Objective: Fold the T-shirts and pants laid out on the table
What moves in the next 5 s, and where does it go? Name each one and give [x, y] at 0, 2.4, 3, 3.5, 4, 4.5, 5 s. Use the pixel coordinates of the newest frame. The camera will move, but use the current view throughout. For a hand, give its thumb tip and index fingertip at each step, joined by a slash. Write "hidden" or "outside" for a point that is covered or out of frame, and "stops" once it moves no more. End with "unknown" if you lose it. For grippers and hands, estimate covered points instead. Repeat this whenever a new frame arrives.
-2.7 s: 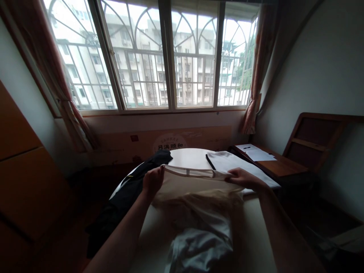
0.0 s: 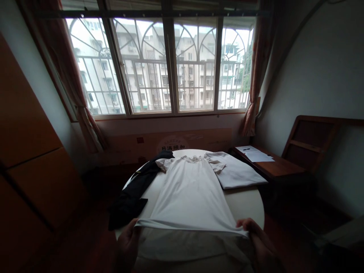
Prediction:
white T-shirt: [191, 201] [188, 198] [191, 195] [191, 188] stops
right hand: [247, 232]/[239, 231] [241, 231]/[235, 224] [181, 160]/[178, 159] [178, 162]/[174, 161] stops

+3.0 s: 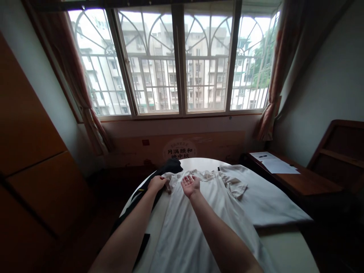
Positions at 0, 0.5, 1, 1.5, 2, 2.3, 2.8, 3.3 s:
white T-shirt: [205, 224] [205, 215] stops
left hand: [166, 180]/[165, 181] [165, 170]/[165, 172] [166, 171]/[163, 167] [163, 181]/[161, 167] [161, 183]/[159, 184] [161, 189]/[158, 191] [158, 192]/[158, 193] [169, 178]/[171, 177]

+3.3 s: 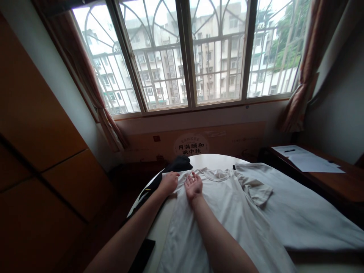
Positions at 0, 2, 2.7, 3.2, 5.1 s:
left hand: [176, 177]/[179, 176] [204, 187]/[198, 178] stops

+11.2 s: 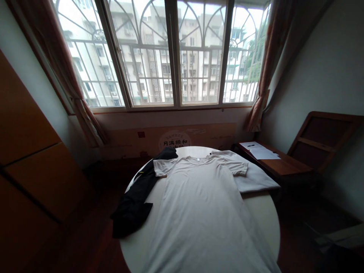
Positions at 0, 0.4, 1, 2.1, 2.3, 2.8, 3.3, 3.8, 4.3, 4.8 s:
white T-shirt: [202, 209] [202, 209] [199, 191] [199, 183] [200, 185] [202, 187] stops

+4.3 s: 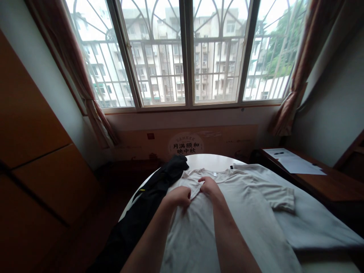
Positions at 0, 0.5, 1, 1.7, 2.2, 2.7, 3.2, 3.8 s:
left hand: [187, 204]/[189, 203] [192, 186]/[193, 188] [202, 195]/[203, 185] [203, 194]/[203, 184] [201, 190]/[200, 180] [200, 191]/[201, 181] unknown
right hand: [201, 188]/[198, 182] [203, 183]/[201, 184] [200, 161]/[195, 159] [285, 184]/[286, 182] unknown

